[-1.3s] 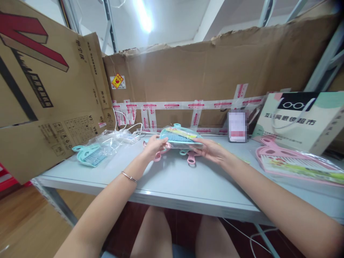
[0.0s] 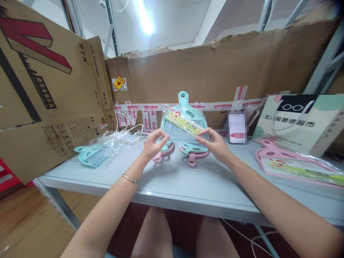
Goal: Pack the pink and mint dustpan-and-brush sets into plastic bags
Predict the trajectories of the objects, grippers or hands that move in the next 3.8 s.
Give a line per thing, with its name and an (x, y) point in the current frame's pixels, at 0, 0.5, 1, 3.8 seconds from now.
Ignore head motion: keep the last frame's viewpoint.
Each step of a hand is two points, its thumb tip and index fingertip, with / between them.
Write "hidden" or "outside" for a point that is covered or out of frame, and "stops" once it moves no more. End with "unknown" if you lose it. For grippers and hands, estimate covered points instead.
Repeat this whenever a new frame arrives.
bagged mint dustpan-and-brush set: (183, 122) (185, 121) (184, 138) hidden
left hand: (169, 136)/(164, 140) (167, 134)/(158, 122) (168, 148)/(166, 140) (171, 133)/(172, 133)
right hand: (195, 140)/(200, 137) (198, 139)/(207, 117) (195, 152)/(191, 138) unknown

